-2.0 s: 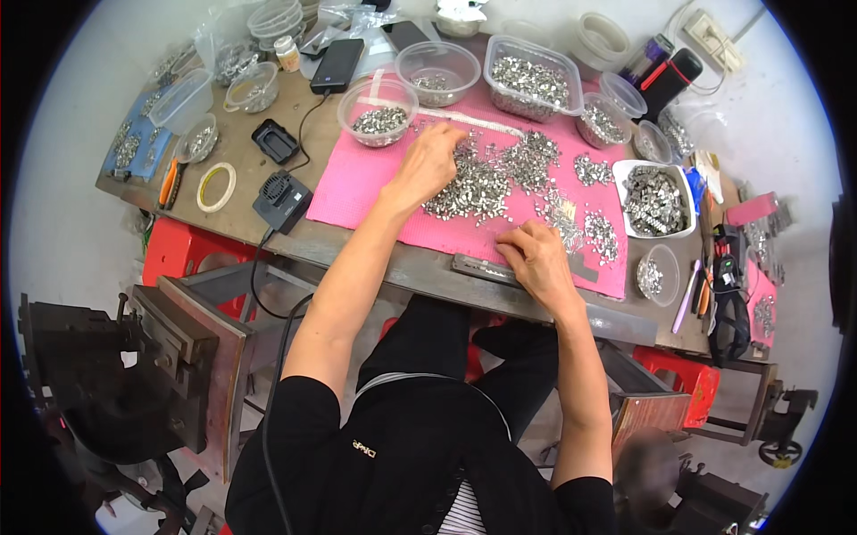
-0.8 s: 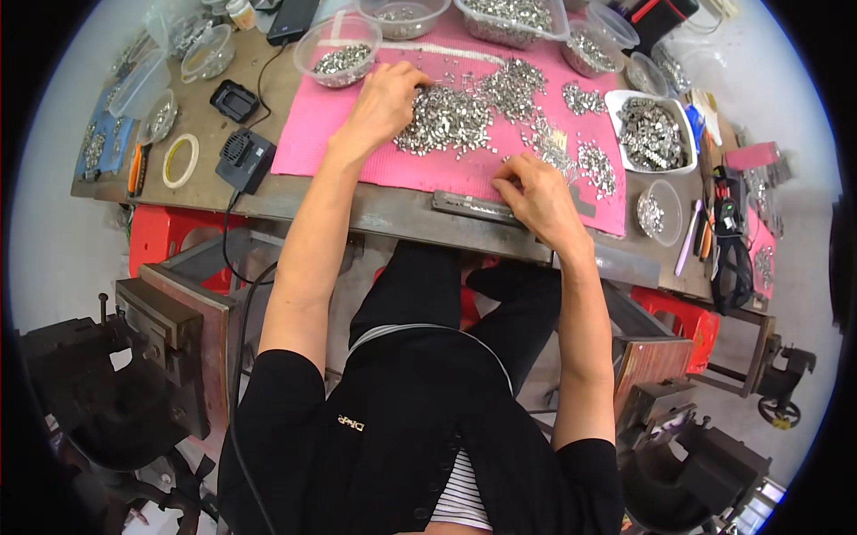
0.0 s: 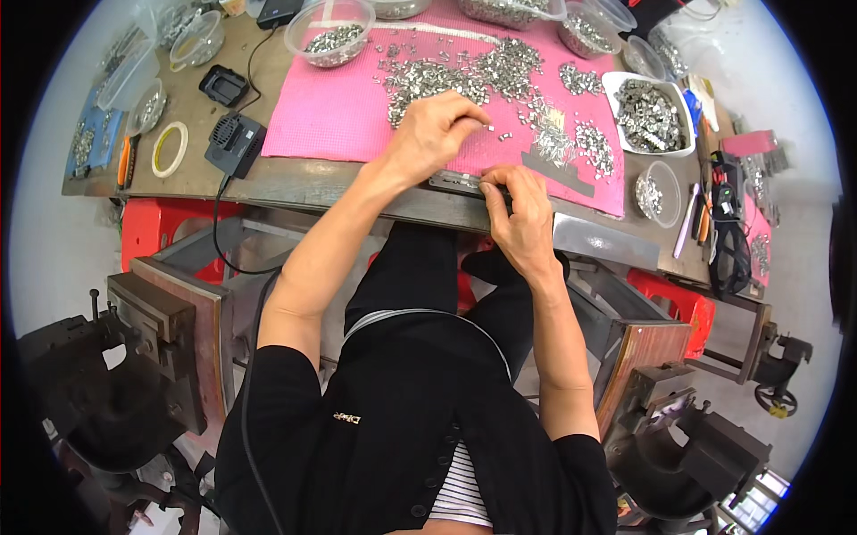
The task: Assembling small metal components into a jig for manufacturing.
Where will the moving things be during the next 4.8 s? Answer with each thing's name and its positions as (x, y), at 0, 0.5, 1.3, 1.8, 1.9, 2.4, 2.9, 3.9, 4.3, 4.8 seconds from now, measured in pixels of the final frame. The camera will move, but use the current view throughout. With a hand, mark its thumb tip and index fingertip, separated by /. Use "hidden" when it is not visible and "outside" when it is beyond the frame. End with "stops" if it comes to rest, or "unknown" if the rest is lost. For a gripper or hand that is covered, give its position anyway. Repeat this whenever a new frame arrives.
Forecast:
left hand: (474, 120)/(481, 116) (466, 126)/(476, 117) (433, 144)/(433, 136) (438, 150)/(439, 143) (440, 153)/(442, 146) (465, 182)/(465, 174) (462, 186)/(465, 176) (468, 142)/(468, 136) stops
right hand: (485, 187)/(489, 182) (481, 189)/(487, 184) (488, 147)/(486, 137) (497, 184)/(502, 176) (497, 185)/(501, 178) (493, 196)/(492, 188) (494, 169)/(490, 159) (512, 167)/(511, 159) (496, 187)/(499, 180) (495, 192)/(494, 182)

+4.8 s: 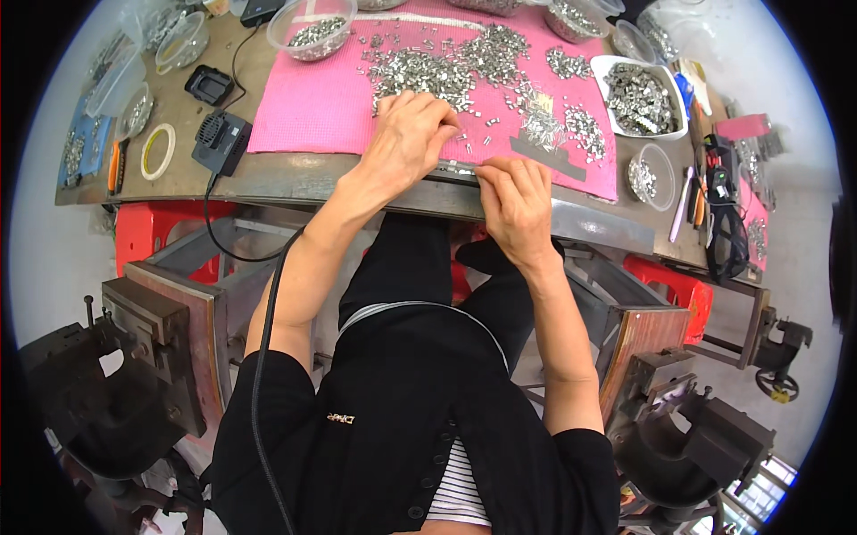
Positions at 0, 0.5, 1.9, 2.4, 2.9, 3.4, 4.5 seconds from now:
hinged metal jig: (462, 173) (462, 173) (462, 173) (501, 182) (507, 183) (490, 181) (483, 180)
left hand: (451, 131)/(449, 125) (481, 171)/(482, 163) (466, 136)/(462, 130) (487, 174)/(490, 168) (485, 184)/(491, 173) (475, 190)/(486, 158) (465, 183)/(476, 163)
right hand: (484, 179)/(483, 168) (492, 138)/(495, 132) (496, 183)/(495, 175) (540, 169)/(537, 159) (542, 166)/(541, 158) (559, 81)/(565, 78) (565, 84)/(567, 84)

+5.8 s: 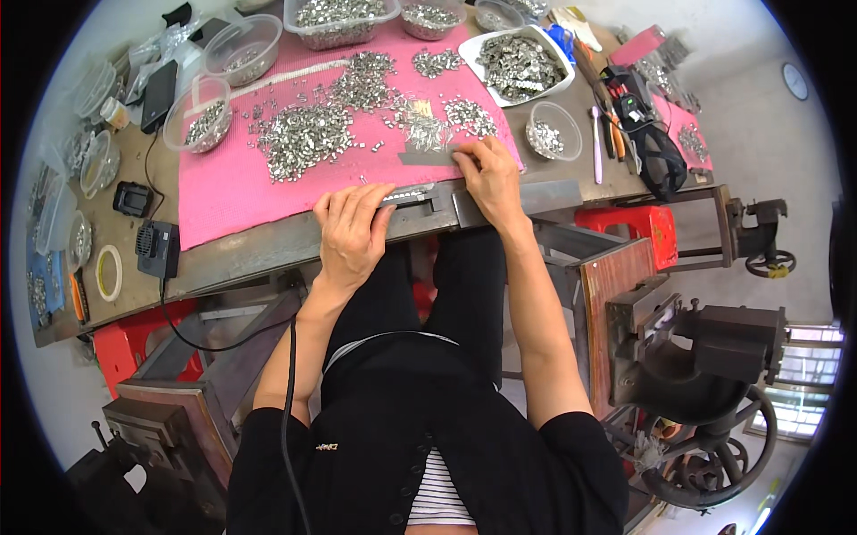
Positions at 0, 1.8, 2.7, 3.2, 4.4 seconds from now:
hinged metal jig: (399, 197) (395, 198) (510, 229) (639, 313) (644, 320)
left hand: (387, 207)/(388, 184) (391, 209)/(385, 176) (469, 215)/(473, 196) (644, 282)/(657, 278) (624, 350)/(652, 310)
right hand: (460, 155)/(463, 149) (429, 200)/(421, 187) (542, 276)/(562, 246) (619, 338)/(632, 350) (726, 486)/(718, 492)

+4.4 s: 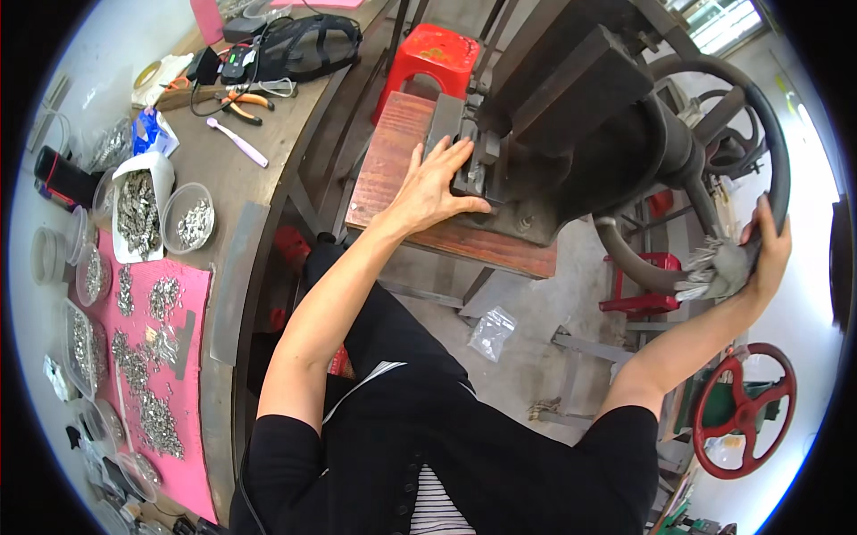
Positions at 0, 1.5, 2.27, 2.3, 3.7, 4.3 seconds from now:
hinged metal jig: (469, 160) (467, 151) (375, 197) (353, 209) (217, 392) (216, 378)
dark press handwheel: (694, 174) (693, 177) (681, 241) stops
left hand: (484, 212)/(466, 142) (445, 116)/(453, 80) (344, 246)/(324, 229) (324, 261)/(302, 247) (222, 479)/(208, 469) (215, 405)/(190, 407)
right hand: (763, 196)/(759, 204) (780, 160)/(802, 154) (415, 213)/(407, 161) (384, 221)/(369, 177) (222, 361)/(196, 349) (205, 354)/(196, 355)

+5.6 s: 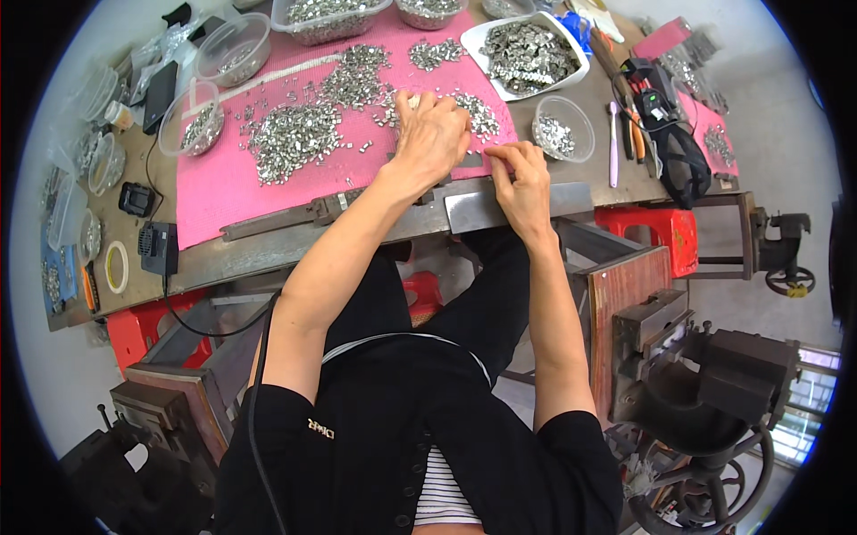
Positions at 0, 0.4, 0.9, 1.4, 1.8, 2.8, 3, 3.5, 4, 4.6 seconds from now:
hinged metal jig: (351, 203) (400, 194) (380, 201) (396, 192) (374, 198) (331, 207) stops
left hand: (463, 130)/(461, 129) (402, 176)/(401, 170) (391, 194)/(391, 183) (403, 184)/(398, 172) (360, 181)/(359, 173) (343, 168)/(340, 139) (332, 190)/(335, 168) (322, 174)/(317, 169) (332, 169)/(329, 167) (357, 202)/(354, 194)
right hand: (492, 160)/(490, 151) (484, 154)/(488, 150) (413, 192)/(414, 183) (475, 154)/(477, 146) (426, 181)/(432, 175) (370, 157)/(353, 136) (375, 169)/(358, 154) (373, 153)/(366, 148) (359, 141)/(362, 135) (379, 195)/(375, 189)

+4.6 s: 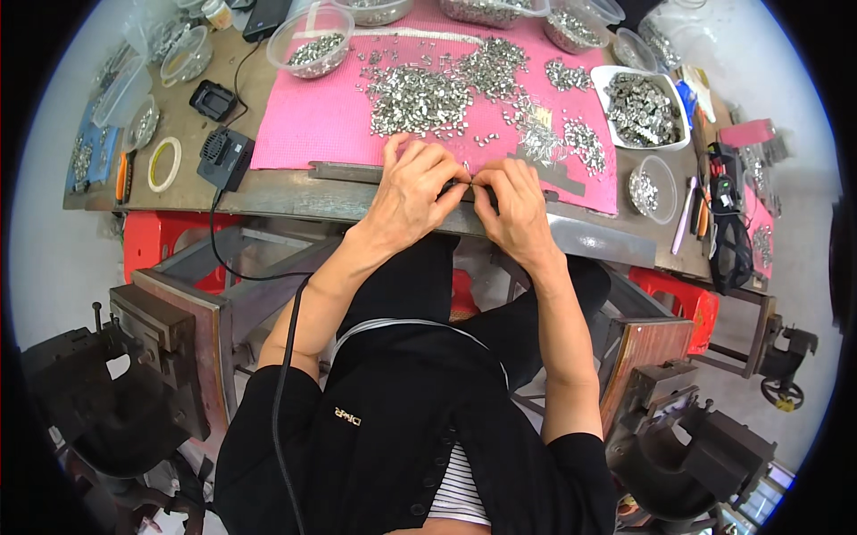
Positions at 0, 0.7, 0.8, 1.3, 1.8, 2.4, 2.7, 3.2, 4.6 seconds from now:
left hand: (459, 186)/(459, 177) (446, 135)/(441, 131) (447, 137)/(441, 132) (443, 137)/(441, 133) (432, 150)/(428, 144) (470, 181)/(469, 174) (472, 185)/(476, 177) (455, 131)/(448, 125) (434, 155)/(433, 149)
right hand: (481, 187)/(482, 180) (478, 144)/(491, 143) (481, 144)/(492, 144) (479, 187)/(486, 181) (465, 148)/(465, 140) (494, 150)/(499, 146) (501, 150)/(507, 149) (506, 155)/(511, 154) (467, 136)/(468, 129)

